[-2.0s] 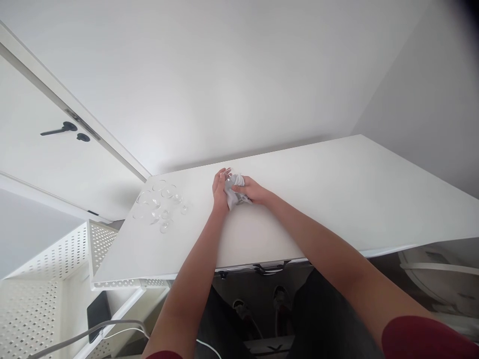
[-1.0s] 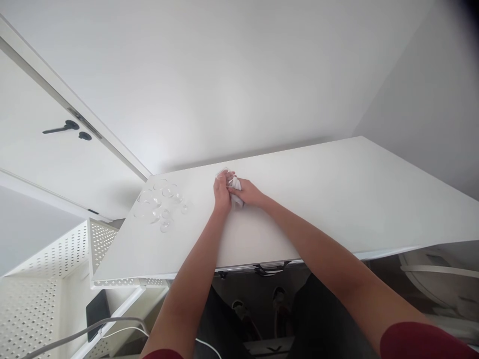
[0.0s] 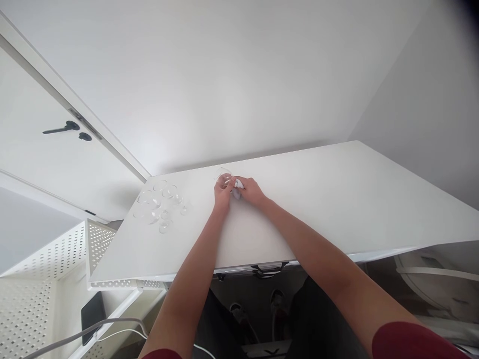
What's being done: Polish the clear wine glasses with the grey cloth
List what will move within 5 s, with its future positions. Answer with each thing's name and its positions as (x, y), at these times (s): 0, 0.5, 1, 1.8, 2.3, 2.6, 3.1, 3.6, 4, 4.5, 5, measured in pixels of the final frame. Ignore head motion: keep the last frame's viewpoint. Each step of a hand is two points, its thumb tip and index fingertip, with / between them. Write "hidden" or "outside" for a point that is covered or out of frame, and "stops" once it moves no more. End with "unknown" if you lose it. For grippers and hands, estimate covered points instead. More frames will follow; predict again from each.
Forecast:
grey cloth: (237, 188) (248, 180) (244, 187) (244, 187) (247, 188) (247, 190) (241, 194) (240, 190) (241, 196) (251, 192) (233, 197)
clear wine glass: (225, 177) (222, 178) (231, 183) (231, 182) (235, 185) (237, 186) (220, 176) (222, 178) stops
left hand: (235, 178)/(232, 176) (233, 177)/(227, 174) (246, 184)/(235, 176) (245, 183)/(236, 177) (246, 185)/(237, 176) (247, 186)/(242, 178) (234, 179)/(227, 175) (237, 180)/(230, 177) (236, 180)/(230, 176) (232, 178)/(226, 176) (231, 182)/(225, 178)
right hand: (234, 186)/(229, 183) (251, 165)/(248, 168) (242, 177)/(242, 173) (242, 176)/(241, 174) (244, 178)/(246, 180) (242, 180)/(245, 182) (236, 181)/(234, 180) (234, 187)/(233, 182) (235, 178)/(234, 180) (250, 167)/(253, 177) (236, 200)/(226, 195)

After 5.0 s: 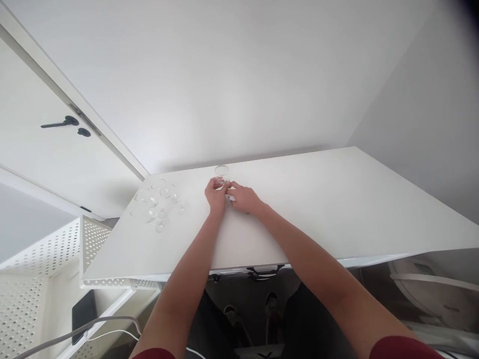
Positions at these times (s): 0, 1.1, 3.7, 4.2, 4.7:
grey cloth: (231, 197) (302, 182) (242, 188) stops
clear wine glass: (222, 178) (304, 160) stops
clear wine glass: (172, 195) (172, 195) (232, 185) stops
left hand: (230, 182)/(224, 179) (223, 178)/(224, 183) (229, 178)/(234, 181) (228, 179)/(234, 179) unknown
right hand: (234, 201)/(224, 196) (305, 187)/(297, 178) (248, 186)/(246, 173) (245, 190)/(249, 177) (246, 187)/(246, 182)

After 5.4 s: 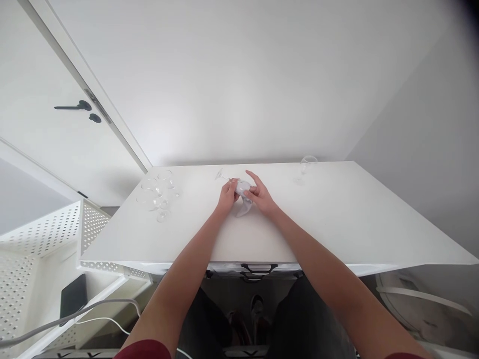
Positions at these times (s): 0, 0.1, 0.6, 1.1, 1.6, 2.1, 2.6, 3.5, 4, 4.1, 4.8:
grey cloth: (243, 197) (246, 191) (248, 191) (251, 191) (251, 192) (253, 192) (251, 194) (250, 194) (250, 193) (252, 194) (262, 192)
clear wine glass: (237, 187) (237, 186) (238, 184) (240, 184) (240, 183) (242, 183) (240, 184) (241, 184) (240, 184) (241, 183) (253, 194)
left hand: (237, 177)/(243, 187) (237, 177)/(242, 187) (238, 180)/(243, 180) (243, 183)/(243, 178) (241, 183)/(240, 176) (242, 181)/(241, 178) (241, 181)/(239, 179) (242, 181)/(240, 176) (242, 181)/(241, 178) (244, 183)/(242, 178) (252, 192)/(255, 195)
right hand: (244, 193)/(246, 173) (241, 195)/(244, 176) (249, 190)/(248, 175) (251, 194)/(249, 173) (251, 197)/(253, 170) (252, 196)/(251, 171) (249, 192)/(249, 172) (248, 194)/(245, 177) (250, 194)/(247, 174) (252, 193)/(249, 173) (266, 189)/(260, 181)

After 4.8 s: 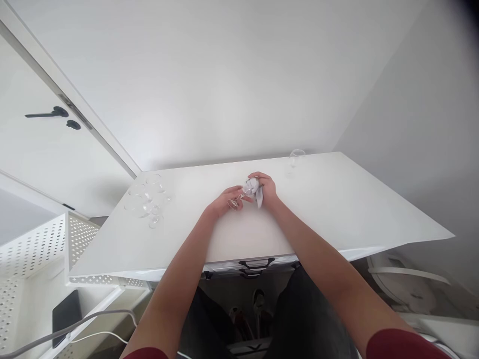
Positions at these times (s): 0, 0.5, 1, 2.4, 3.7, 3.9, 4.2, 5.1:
grey cloth: (254, 189) (252, 177) (248, 173) (243, 185) (247, 183) (245, 183) (241, 182) (247, 188)
clear wine glass: (245, 191) (244, 178) (244, 180) (243, 183) (244, 179) (244, 177) (242, 185) (242, 183)
left hand: (244, 190)/(248, 192) (240, 188)/(244, 182) (243, 191)/(248, 189) (246, 192)/(238, 202) (240, 187)/(241, 201) (239, 184)/(239, 198) (238, 196)/(233, 202) (238, 184)/(238, 197)
right hand: (258, 185)/(251, 178) (263, 168)/(264, 172) (257, 169)/(255, 171) (245, 181)/(247, 170) (254, 173)/(234, 182) unknown

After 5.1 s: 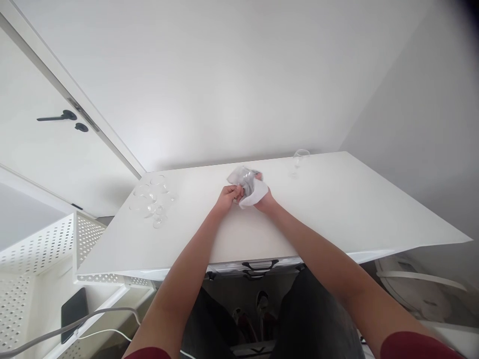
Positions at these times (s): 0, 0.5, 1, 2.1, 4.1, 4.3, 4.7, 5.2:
grey cloth: (250, 188) (246, 190) (237, 200) (242, 192) (240, 198) (251, 184) (246, 189) (244, 191)
clear wine glass: (245, 183) (241, 178) (227, 179) (241, 172) (225, 180) (224, 179) (226, 181) (230, 182)
left hand: (242, 185)/(241, 197) (241, 184)/(239, 181) (233, 178)/(232, 176) (237, 186)/(234, 184) (229, 178)/(226, 174) (226, 176)/(220, 172) (232, 181)/(221, 172) (240, 185)/(227, 174)
right hand: (256, 171)/(243, 183) (241, 181)/(242, 187) (239, 182)/(234, 192) (241, 184)/(242, 181) (239, 184)/(244, 187) (263, 171)/(264, 178) (256, 172)/(255, 179) (246, 183)/(253, 182)

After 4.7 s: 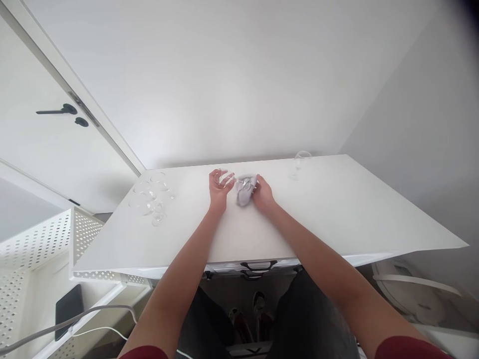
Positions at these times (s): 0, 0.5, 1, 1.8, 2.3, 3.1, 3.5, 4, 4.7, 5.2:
grey cloth: (246, 189) (244, 191) (242, 193) (241, 195) (244, 187) (235, 204) (236, 203) hidden hidden (256, 191)
clear wine glass: (228, 181) (231, 182) (231, 181) (231, 181) (230, 181) (230, 178) (235, 179) (283, 166) (287, 163) (288, 163)
left hand: (233, 181)/(222, 171) (241, 185)/(229, 173) (240, 184)/(228, 172) (241, 185)/(228, 172) (239, 183)/(228, 171) (237, 182)/(227, 167) (242, 185)/(226, 165) (232, 179)/(229, 175) (229, 180)/(223, 194) (186, 181)/(195, 189)
right hand: (258, 173)/(256, 180) (247, 183)/(253, 183) (249, 177)/(252, 182) (244, 182)/(242, 180) (248, 180)/(244, 180) (240, 202)/(229, 197) (238, 202)/(234, 196) (266, 187)/(270, 183) (269, 186)/(274, 182) (260, 188)/(257, 187)

